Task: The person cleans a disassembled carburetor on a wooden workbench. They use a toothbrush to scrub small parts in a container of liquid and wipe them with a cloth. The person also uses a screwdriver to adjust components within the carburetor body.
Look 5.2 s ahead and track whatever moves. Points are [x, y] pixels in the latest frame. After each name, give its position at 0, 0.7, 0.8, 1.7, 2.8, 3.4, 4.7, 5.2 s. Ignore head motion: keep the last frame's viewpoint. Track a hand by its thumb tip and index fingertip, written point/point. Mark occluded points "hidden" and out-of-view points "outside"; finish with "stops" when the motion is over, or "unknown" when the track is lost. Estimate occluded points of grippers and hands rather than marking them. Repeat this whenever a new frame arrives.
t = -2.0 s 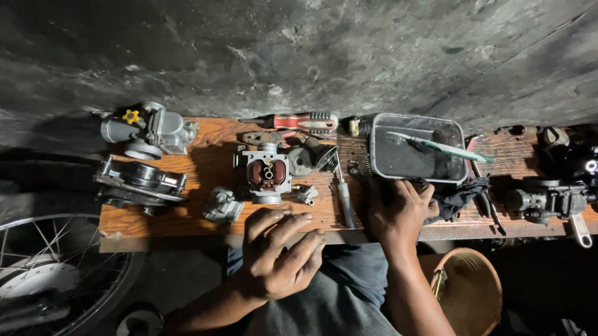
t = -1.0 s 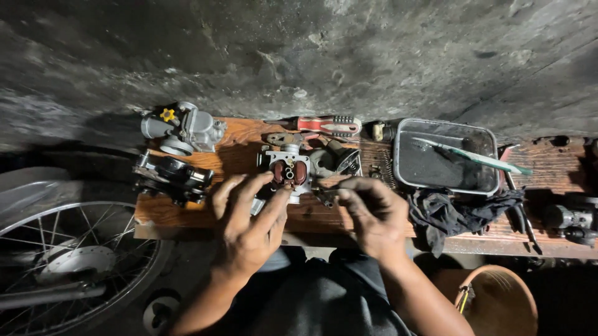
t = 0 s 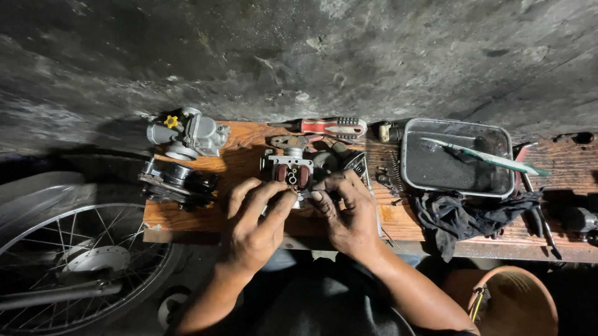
thin metal float pin: [306, 194] [303, 196] [303, 196] [298, 197] [291, 196] stops
left hand: [286, 197]/[296, 196] [286, 198]/[296, 197] [285, 198]/[295, 197] [279, 198]/[291, 192] [280, 198]/[279, 191] [282, 199]/[277, 195] [280, 200]/[278, 201] [285, 203]/[273, 196]
right hand: [314, 191]/[316, 190] [313, 196]/[318, 198] [314, 196]/[320, 200] [305, 198]/[312, 194] [311, 209]/[306, 200] [307, 210]/[303, 200] [303, 211]/[299, 206] [316, 219]/[312, 205]

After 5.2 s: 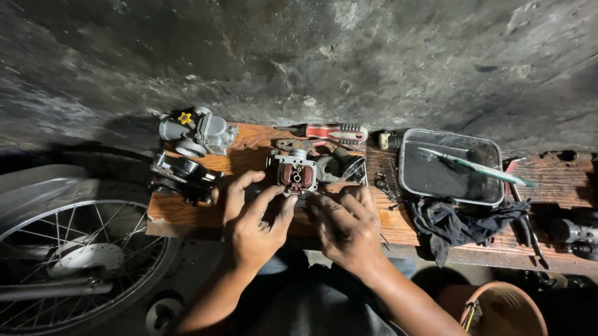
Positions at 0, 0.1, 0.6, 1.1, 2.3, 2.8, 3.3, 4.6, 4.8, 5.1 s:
left hand: [292, 196]/[281, 189] [296, 199]/[279, 187] [326, 194]/[275, 152] [322, 192]/[284, 155] [414, 222]/[411, 204] [408, 244]/[403, 230] [399, 241]/[394, 231] [392, 251]/[388, 241] stops
right hand: [319, 215]/[316, 201] [327, 213]/[325, 203] [345, 218]/[348, 196] [410, 189]/[408, 184] [487, 208]/[495, 202] [473, 189]/[484, 181] [437, 187]/[442, 172] [453, 211]/[450, 200] [429, 218]/[436, 180] [430, 217]/[452, 221]

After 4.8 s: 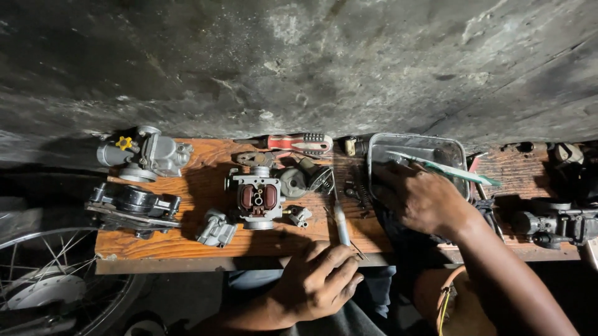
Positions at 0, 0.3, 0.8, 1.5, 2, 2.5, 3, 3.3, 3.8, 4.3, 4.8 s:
small brass jet tube: hidden hidden hidden hidden hidden hidden hidden hidden [399, 191] [410, 202] [408, 199]
left hand: [361, 275]/[355, 261] [361, 276]/[354, 263] [359, 280]/[354, 264] [363, 264]/[355, 250] [362, 265]/[354, 250] [359, 267]/[351, 248] [361, 257]/[355, 242] [384, 240]/[378, 222] [392, 214]/[395, 190] [406, 210]/[403, 200] [398, 203]/[396, 194]
right hand: [401, 218]/[406, 179] [401, 219]/[423, 221] [383, 213]/[377, 194] [389, 215]/[379, 188] [391, 215]/[384, 189] [393, 207]/[387, 201] [405, 210]/[386, 197] [405, 187]/[403, 180] [410, 190]/[407, 184] [419, 198]/[417, 196] [411, 229]/[420, 219]

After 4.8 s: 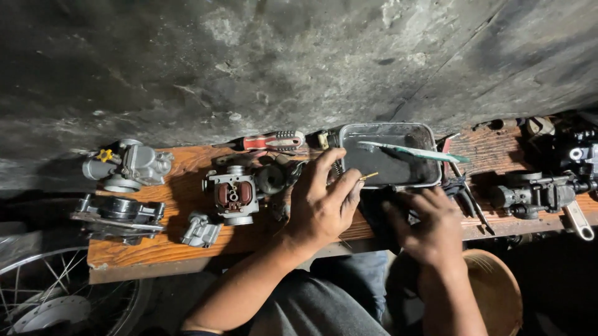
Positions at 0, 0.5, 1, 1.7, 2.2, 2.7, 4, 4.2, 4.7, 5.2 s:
dark cloth rag: [383, 209] [410, 211] [394, 208] [389, 207] [386, 207] [383, 213] [387, 209] [385, 204] [387, 200] [391, 203]
small brass jet tube: [368, 176] [373, 189] hidden hidden hidden hidden [371, 201] hidden hidden hidden
left hand: [359, 181]/[358, 174] [362, 190]/[361, 185] [376, 202]/[380, 198] [372, 198]/[379, 194] [369, 199]/[378, 193] [368, 201]/[373, 197] [364, 195]/[355, 204] [364, 195]/[353, 208] [369, 202]/[360, 204] [379, 211]/[371, 203]
right hand: [386, 210]/[394, 200] [417, 209]/[425, 205] [389, 201]/[389, 195] [387, 197]/[385, 195] [395, 187]/[385, 187] [382, 196]/[378, 199] [380, 202]/[380, 201] [388, 211]/[389, 213] [393, 211]/[397, 211] [395, 203]/[391, 209]

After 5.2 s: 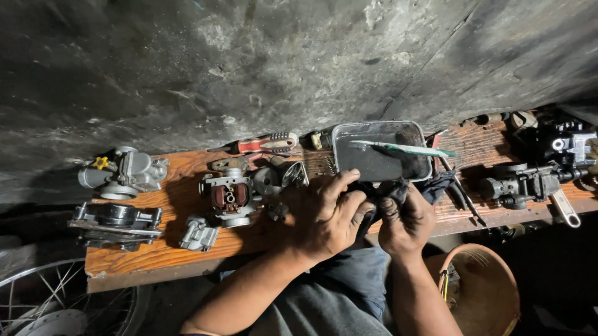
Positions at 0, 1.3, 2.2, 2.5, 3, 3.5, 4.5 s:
dark cloth rag: [383, 196] [375, 212] [384, 208] stops
left hand: [372, 204]/[364, 197] [200, 208]/[200, 194] [213, 203]/[216, 194] [212, 200]/[216, 191] [220, 199]/[225, 190] [232, 214]/[212, 188] [238, 221]/[202, 189]
right hand: [387, 197]/[385, 203] [376, 206]/[382, 190] [253, 209]/[234, 199] [253, 210]/[231, 197] [255, 209]/[234, 195] [252, 200]/[245, 191] [217, 201]/[226, 195]

